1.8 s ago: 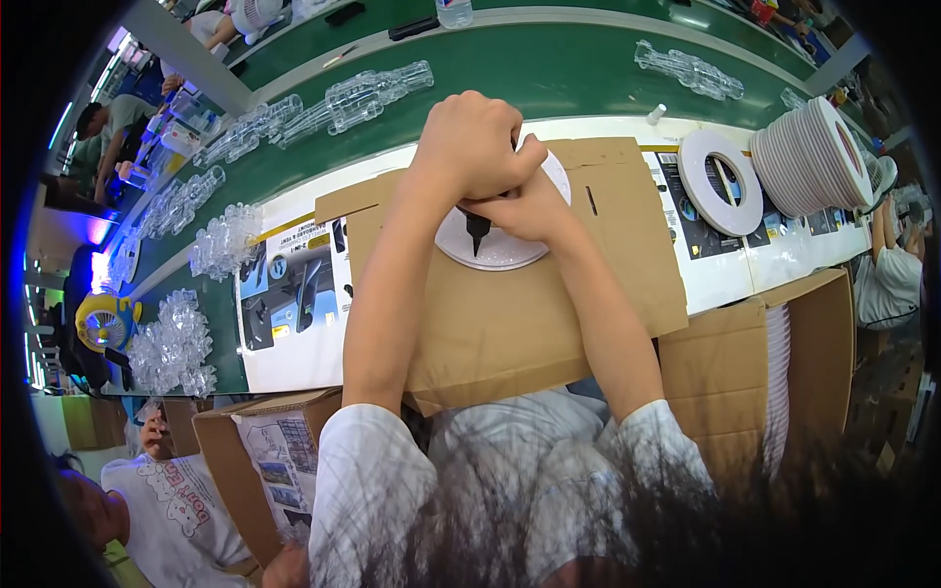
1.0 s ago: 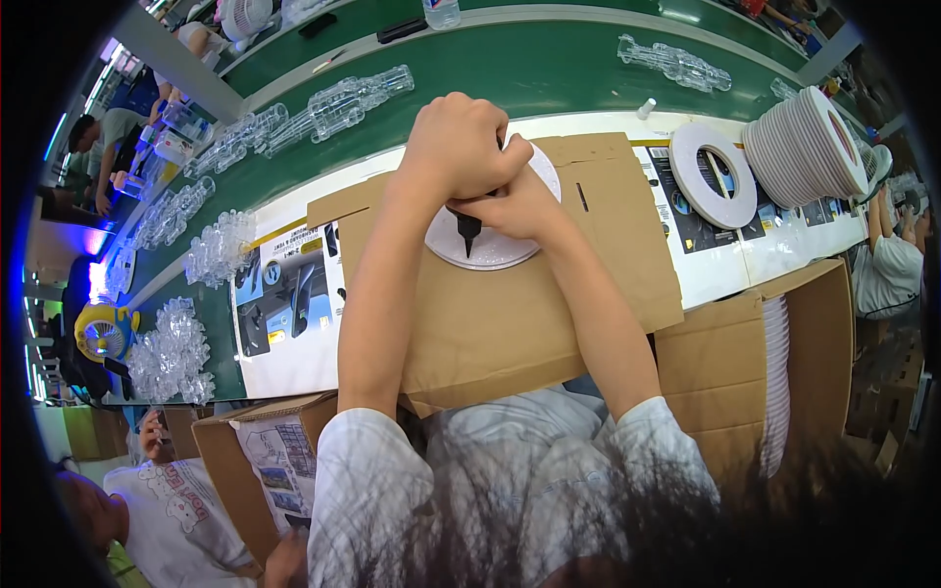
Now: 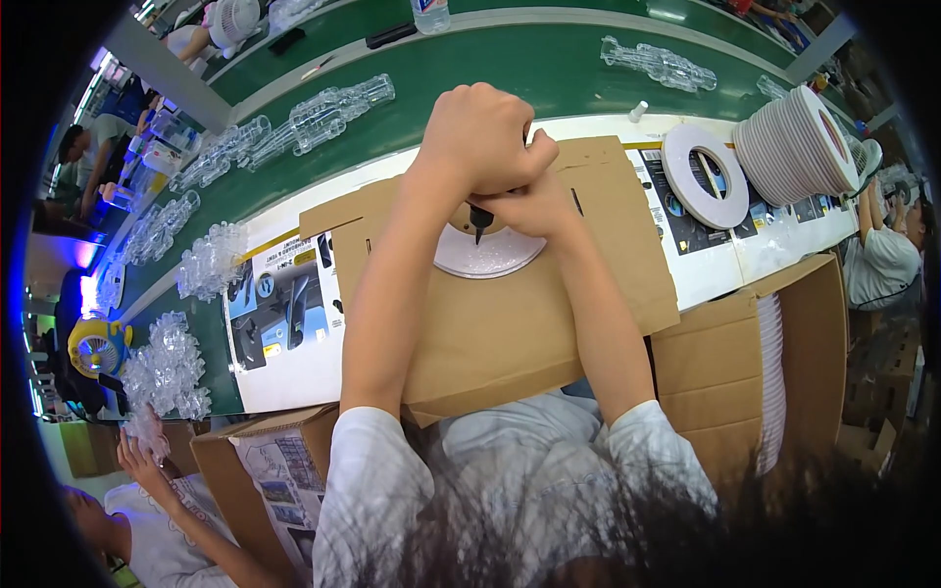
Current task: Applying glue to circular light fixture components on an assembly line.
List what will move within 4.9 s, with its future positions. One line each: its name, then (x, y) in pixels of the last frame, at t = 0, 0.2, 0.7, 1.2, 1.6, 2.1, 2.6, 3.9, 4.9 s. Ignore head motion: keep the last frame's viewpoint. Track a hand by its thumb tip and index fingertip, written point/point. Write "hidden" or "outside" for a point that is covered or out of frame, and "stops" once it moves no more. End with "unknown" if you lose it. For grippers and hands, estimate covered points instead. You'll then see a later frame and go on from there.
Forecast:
black glue bottle: (482, 209) (485, 207) (484, 208) (490, 203) (519, 205) (525, 206) (557, 145) (550, 218) (568, 211)
left hand: (531, 138)/(502, 140) (532, 137)/(504, 139) (529, 141)/(504, 141) (533, 137)/(510, 137) (552, 132)/(535, 131) (556, 134)/(536, 135) (570, 130)/(552, 134) (583, 136)/(549, 148) (598, 135)/(570, 142)
right hand: (469, 202)/(470, 158) (473, 200)/(472, 162) (472, 198)/(473, 160) (475, 194)/(480, 150) (504, 195)/(508, 153) (510, 192)/(516, 165) (526, 187)/(531, 168) (528, 205)/(526, 164) (550, 198)/(550, 167)

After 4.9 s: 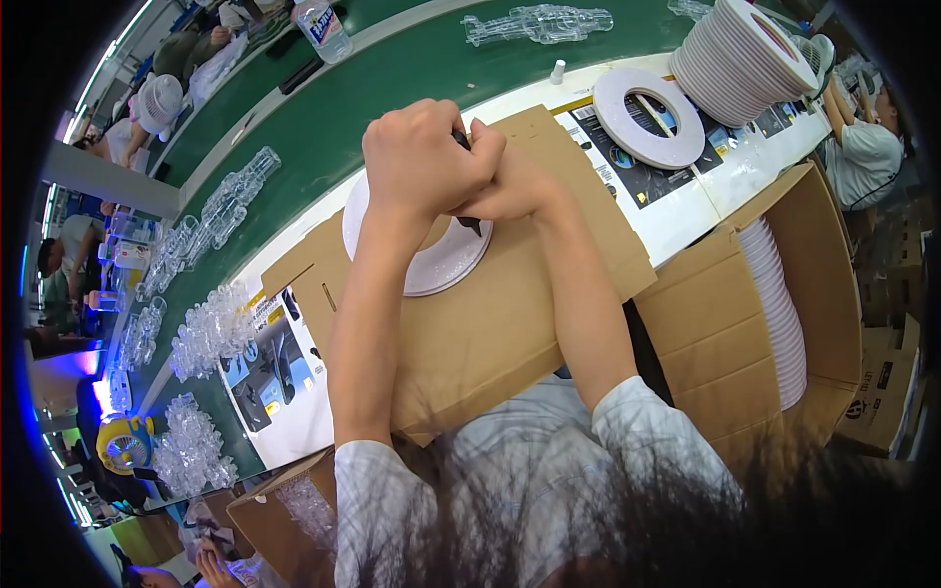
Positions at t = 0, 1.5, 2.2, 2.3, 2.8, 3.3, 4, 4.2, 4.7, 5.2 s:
black glue bottle: (466, 218) (513, 102) (496, 96) (487, 96) (527, 106) (504, 105) (392, 149) stops
white flat ring: (423, 229) (363, 168) (288, 140) stops
clear plastic molded part: (540, 24) (540, 24) (540, 24) (540, 24) (533, 24) (452, 47) (407, 59) stops
left hand: (475, 128)/(448, 145) (332, 143)/(315, 127) (316, 70)/(302, 80) (330, 53)/(319, 62) (463, 53)/(455, 23) (374, 92)/(359, 77) (422, 100)/(399, 106) (418, 105)/(394, 122) (400, 111)/(386, 123) (408, 107)/(392, 120)
right hand: (446, 208)/(438, 175) (476, 107)/(474, 98) (472, 93)/(467, 97) (463, 91)/(454, 96) (524, 88)/(491, 95) (495, 92)/(472, 100) (356, 177)/(363, 172) (366, 176)/(371, 172) stops

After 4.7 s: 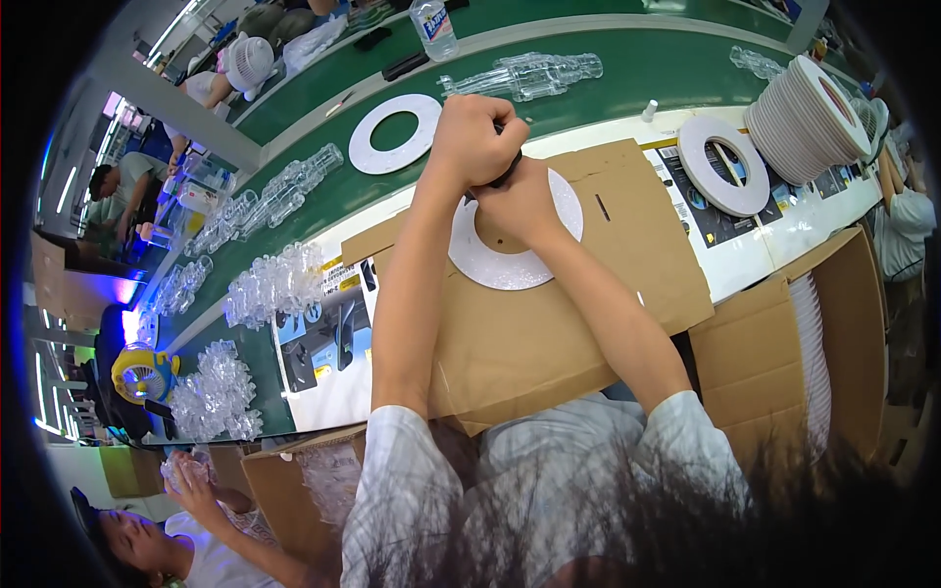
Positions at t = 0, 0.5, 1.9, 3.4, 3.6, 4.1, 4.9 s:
black glue bottle: (501, 168) (504, 164) (487, 174) (482, 182) (483, 181) (506, 172) (497, 179)
left hand: (517, 123)/(500, 133) (525, 121)/(506, 131) (522, 141)/(497, 145) (491, 192)/(488, 185) (491, 192)/(488, 185) (519, 176)/(520, 167) (509, 183)/(502, 179)
right hand: (471, 183)/(477, 184) (471, 180)/(478, 177) (459, 192)/(465, 199) (456, 204)/(466, 203) (455, 204)/(465, 202) (473, 190)/(477, 176) (468, 195)/(471, 180)

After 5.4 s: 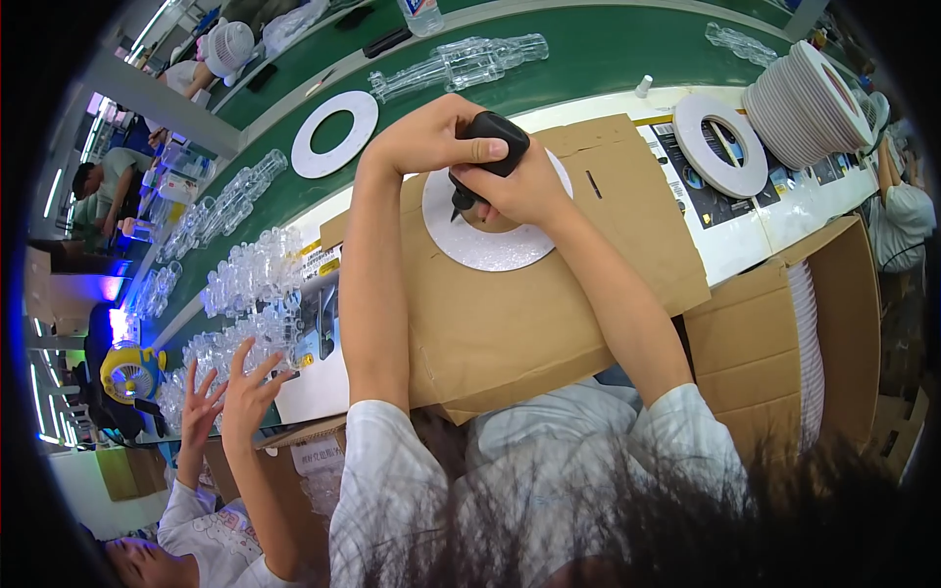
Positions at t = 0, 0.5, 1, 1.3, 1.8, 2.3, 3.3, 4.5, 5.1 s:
black glue bottle: (491, 153) (490, 162) (490, 164) (502, 154) (501, 180) (503, 186) (514, 190) (531, 175) (527, 175)
left hand: (501, 161)/(504, 148) (497, 169)/(517, 145) (494, 172)/(512, 147) (515, 157)/(529, 135) (515, 182)/(532, 155) (515, 196)/(516, 178) (520, 215)/(510, 187) (543, 197)/(541, 168) (539, 197)/(538, 170)
right hand: (457, 172)/(462, 153) (468, 190)/(462, 163) (468, 191)/(463, 160) (474, 173)/(477, 152) (471, 195)/(477, 184) (474, 200)/(476, 189) (480, 210)/(485, 196) (506, 191)/(504, 168) (499, 190)/(500, 175)

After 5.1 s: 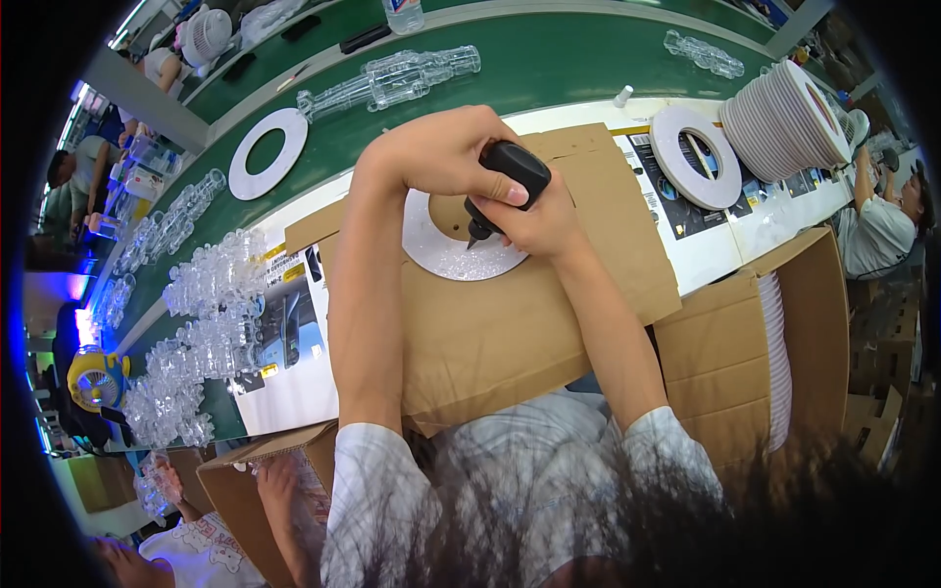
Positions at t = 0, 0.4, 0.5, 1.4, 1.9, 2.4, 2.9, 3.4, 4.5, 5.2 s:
black glue bottle: (509, 181) (554, 163) (566, 169) (565, 186) (586, 187) (580, 185) (587, 185) (578, 193) (595, 191) (608, 186)
left hand: (521, 203)/(520, 176) (563, 174)/(567, 148) (571, 180)/(576, 157) (561, 198)/(581, 174) (580, 198)/(596, 175) (581, 196)/(596, 175) (586, 202)/(597, 177) (571, 208)/(545, 192) (586, 204)/(583, 192) (588, 202)/(594, 185)
right hand: (479, 195)/(480, 179) (519, 179)/(523, 164) (535, 186)/(535, 170) (537, 196)/(537, 179) (556, 198)/(554, 177) (551, 195)/(551, 181) (559, 195)/(561, 171) (550, 212)/(548, 189) (564, 206)/(564, 187) (568, 202)/(568, 172)

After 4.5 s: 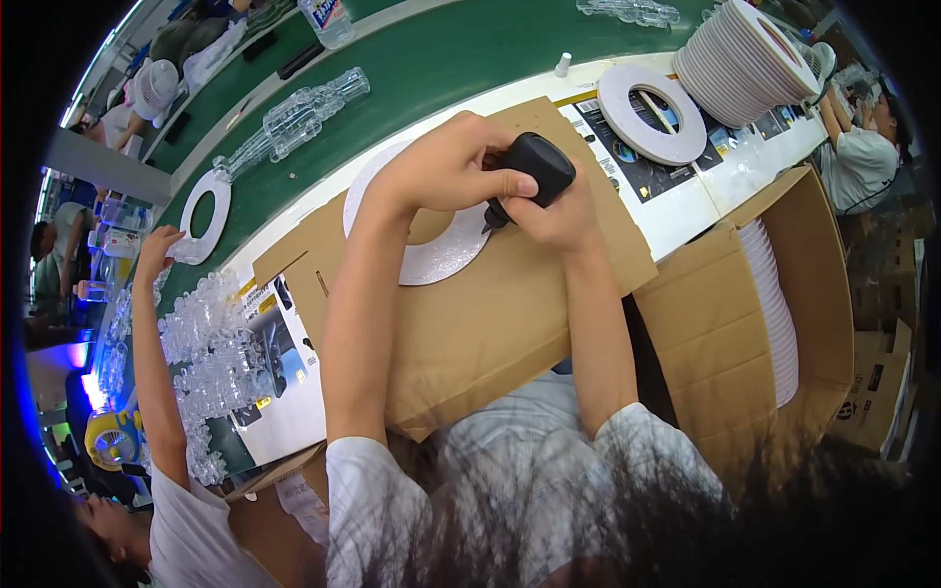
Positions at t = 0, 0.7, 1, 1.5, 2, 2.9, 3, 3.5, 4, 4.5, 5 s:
black glue bottle: (531, 173) (544, 166) (630, 197) (685, 150) (683, 164) (728, 193) stops
white flat ring: (421, 215) (421, 215) (421, 215) (421, 215) (418, 203) (479, 50) stops
left hand: (529, 188)/(525, 175) (530, 185)/(535, 165) (476, 118)/(486, 95) (445, 127)/(440, 107) (411, 168)/(426, 130) (374, 41)/(363, 37) (454, 35)/(442, 31) (701, 159)/(689, 159) (471, 334)/(451, 351) (403, 369)/(401, 372) (433, 278)/(431, 284)
right hand: (507, 194)/(504, 174) (509, 189)/(505, 158) (601, 196)/(612, 142) (685, 193)/(671, 153) (670, 203)/(657, 170) (674, 277)/(677, 265) (695, 274)/(694, 269) (628, 368)/(623, 355) (613, 348)/(599, 350) (613, 377)/(604, 383) (647, 381)/(642, 390)

